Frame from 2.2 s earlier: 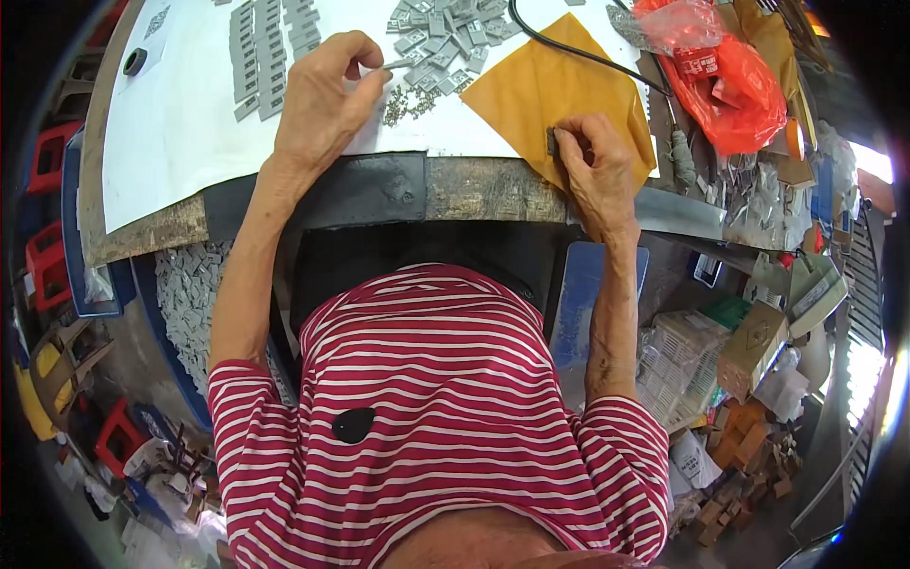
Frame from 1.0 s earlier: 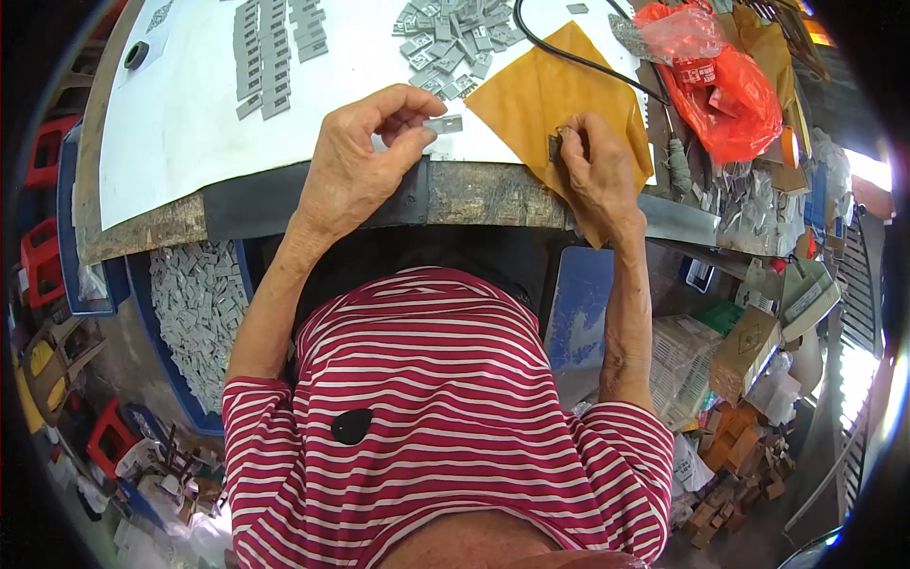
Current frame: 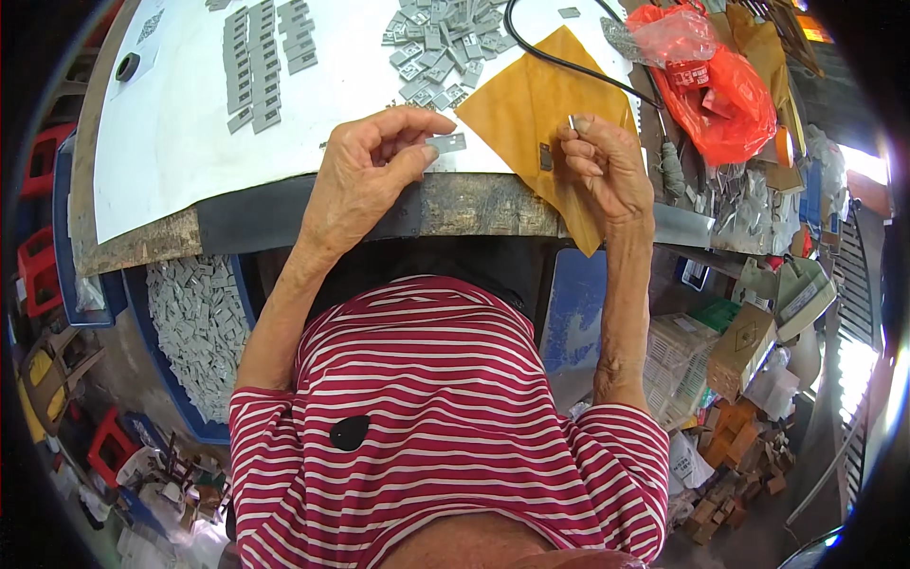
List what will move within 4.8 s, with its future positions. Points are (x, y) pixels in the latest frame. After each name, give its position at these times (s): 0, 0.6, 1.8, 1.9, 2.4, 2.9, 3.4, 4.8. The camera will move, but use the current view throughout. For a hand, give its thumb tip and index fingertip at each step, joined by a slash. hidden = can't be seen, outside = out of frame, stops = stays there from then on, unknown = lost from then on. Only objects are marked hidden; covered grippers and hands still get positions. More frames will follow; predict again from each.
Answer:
gray plastic plate: (446, 144) (444, 141) (444, 142) (444, 142) (445, 145) (437, 135) (320, 85) hidden
small metal clip: (572, 124) (560, 128) (458, 136) (458, 136) (455, 139) hidden hidden hidden
left hand: (429, 152)/(446, 131) (432, 147)/(447, 128) (431, 138)/(444, 132) (431, 138)/(444, 133) (429, 138)/(444, 134) (428, 141)/(437, 117) (326, 89)/(319, 77) (395, 59)/(390, 51)
right hand: (584, 125)/(574, 124) (571, 131)/(567, 121) (467, 143)/(466, 128) (467, 143)/(466, 128) (461, 137)/(463, 131) (461, 126)/(457, 122) (479, 130)/(470, 124) (564, 174)/(559, 163)

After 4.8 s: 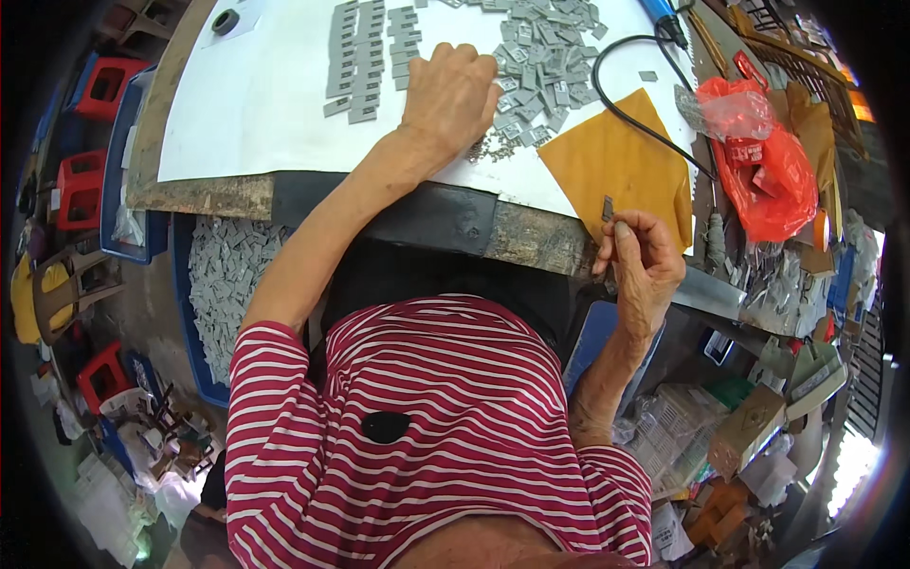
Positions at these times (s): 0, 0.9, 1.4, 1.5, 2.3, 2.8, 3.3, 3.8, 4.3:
gray plastic plate: hidden (499, 103) (491, 130) (490, 131) (491, 146) (505, 158) (522, 166) (522, 173) (523, 174)
small metal clip: hidden hidden hidden hidden hidden (641, 178) (639, 175) (560, 180) (541, 178)
left hand: (490, 87)/(487, 78) (496, 104)/(484, 99) (484, 133)/(479, 125) (483, 134)/(476, 125) (479, 149)/(479, 140) (496, 156)/(500, 147) (510, 162)/(519, 152) (514, 168)/(520, 161) (512, 172)/(519, 162)
right hand: (622, 226)/(619, 215) (615, 202)/(621, 199) (613, 199)/(619, 192) (614, 195)/(620, 190) (623, 184)/(629, 181) (649, 181)/(640, 180) (648, 177)/(643, 173) (570, 179)/(571, 173) (549, 179)/(550, 172)

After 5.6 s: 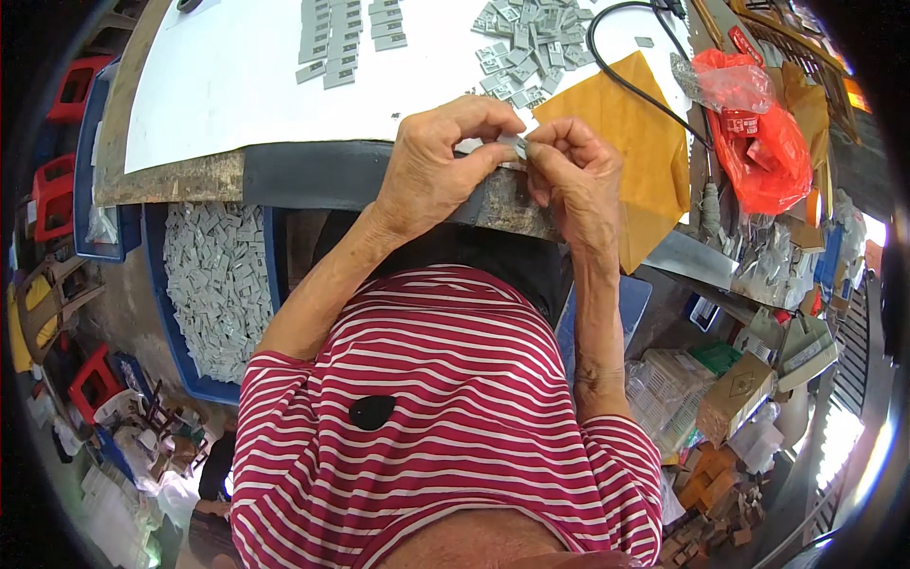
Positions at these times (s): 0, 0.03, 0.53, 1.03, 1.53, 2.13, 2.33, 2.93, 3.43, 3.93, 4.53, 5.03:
gray plastic plate: (513, 145) (515, 145) (488, 121) (400, 78) (399, 78) (390, 53) hidden hidden hidden hidden (390, 53) (390, 53)
gray plastic plate: hidden hidden hidden hidden hidden hidden hidden hidden hidden (479, 29) (500, 92) (493, 109)
left hand: (507, 152)/(517, 132) (507, 151)/(517, 130) (478, 131)/(481, 108) (401, 84)/(392, 68) (398, 83)/(393, 70) (387, 58)/(382, 47) (424, 58)/(424, 48) (488, 62)/(476, 40) (479, 53)/(476, 36) (467, 34)/(486, 16) (481, 100)/(498, 80) (471, 113)/(490, 95)
right hand: (532, 146)/(533, 141) (534, 146)/(535, 141) (533, 128)/(522, 120) (555, 155)/(544, 144) (579, 183)/(570, 169) (601, 193)/(596, 180) (614, 193)/(609, 181) (628, 196)/(625, 185) (625, 177)/(625, 171) (610, 176)/(615, 170) stops

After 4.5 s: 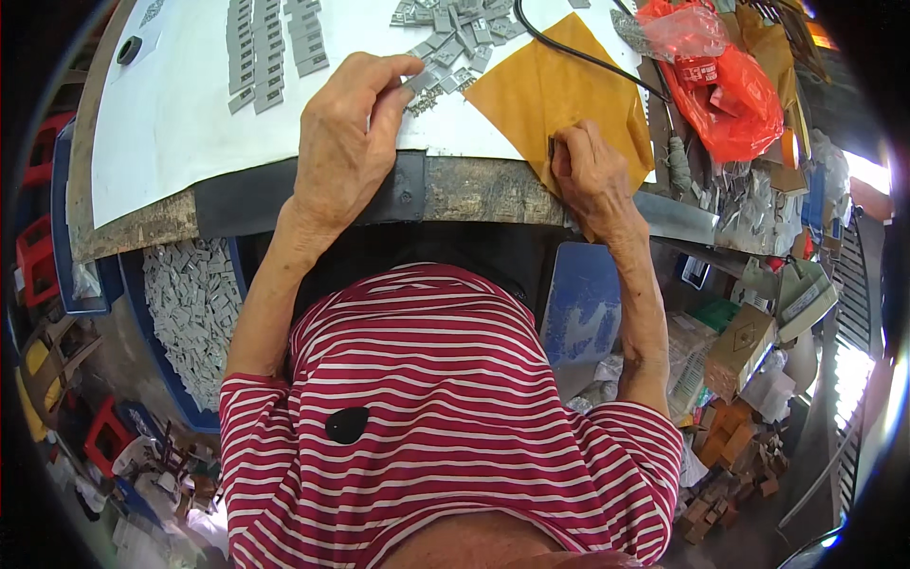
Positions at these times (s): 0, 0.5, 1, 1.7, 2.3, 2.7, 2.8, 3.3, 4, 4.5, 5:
gray plastic plate: (419, 81) (417, 100) hidden hidden hidden hidden hidden hidden hidden hidden hidden
stack of small metal clips: (552, 148) (553, 146) (554, 146) (552, 143) (551, 139) (550, 132) (551, 129) (558, 98) hidden hidden hidden
left hand: (401, 93)/(416, 69) (395, 108)/(411, 86) (489, 182)/(534, 156) (500, 194)/(536, 167) stops
right hand: (560, 146)/(565, 141) (565, 151)/(566, 137) (563, 159)/(566, 141) (563, 160)/(563, 145) (561, 149)/(562, 133) (561, 142)/(560, 128) (560, 139)/(561, 127) (563, 106)/(569, 96) (620, 98)/(616, 86) (613, 102)/(603, 75) (567, 117)/(562, 101)

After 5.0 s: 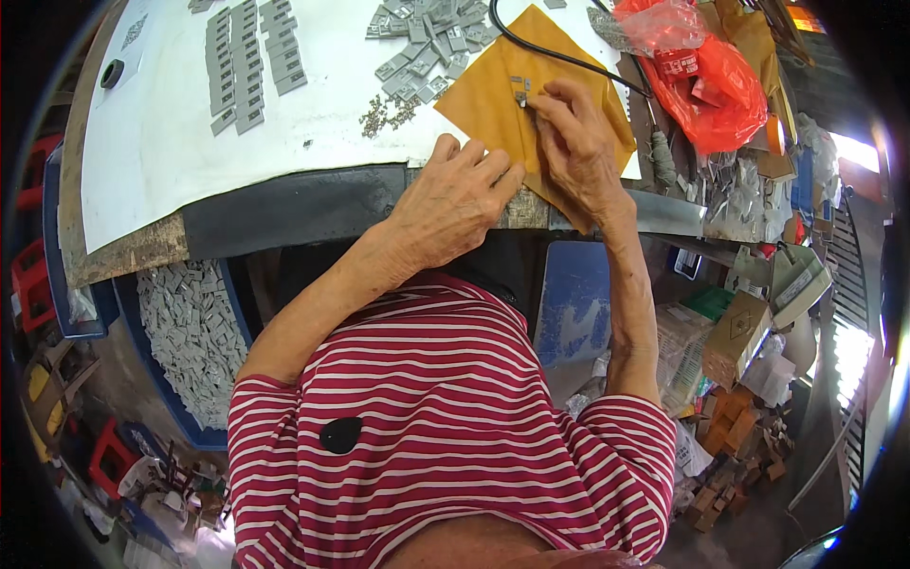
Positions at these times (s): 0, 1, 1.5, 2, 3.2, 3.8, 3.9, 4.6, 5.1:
gray plastic plate: hidden hidden hidden hidden hidden (480, 152) (464, 134) (394, 95) (396, 99)
small metal clip: hidden hidden (554, 130) (554, 130) (555, 137) (551, 137) (552, 136) (437, 111) (410, 104)
left hand: (486, 200)/(515, 166) (483, 203)/(512, 167) (481, 201)/(512, 168) (477, 196)/(520, 166) (482, 191)/(516, 168) (470, 170)/(486, 136) (459, 153)/(466, 119) (390, 103)/(399, 78) (386, 95)/(389, 89)
right hand: (547, 120)/(541, 104) (556, 152)/(556, 128) (557, 151)/(557, 124) (576, 152)/(580, 128) (564, 148)/(575, 140) (564, 146)/(568, 139) (569, 144)/(573, 132) (464, 107)/(460, 95) (437, 101)/(433, 91)

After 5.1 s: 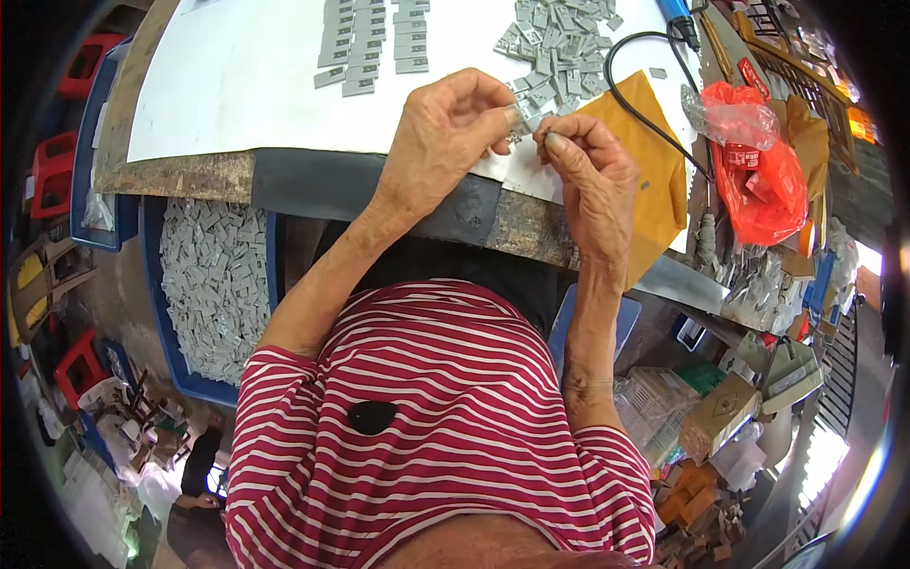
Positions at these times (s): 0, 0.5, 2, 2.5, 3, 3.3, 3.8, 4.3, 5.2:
gray plastic plate: (518, 122) (523, 135) (522, 153) (524, 156) (524, 158) (522, 153) (520, 156) (423, 93) (406, 81)
small metal clip: (542, 137) (557, 136) (529, 152) hidden hidden hidden hidden hidden hidden
left hand: (512, 115)/(512, 109) (512, 142)/(516, 129) (516, 151)/(526, 142) (513, 150)/(524, 145) (515, 150)/(525, 145) (517, 148)/(526, 138) (509, 163)/(521, 140) (420, 103)/(417, 85) (403, 87)/(401, 76)
right hand: (553, 137)/(549, 125) (566, 134)/(564, 126) (536, 158)/(543, 147) (540, 160)/(533, 148) (538, 158)/(534, 147) (536, 155)/(532, 146) (537, 153)/(532, 146) (525, 117)/(510, 109) (628, 199)/(621, 185)

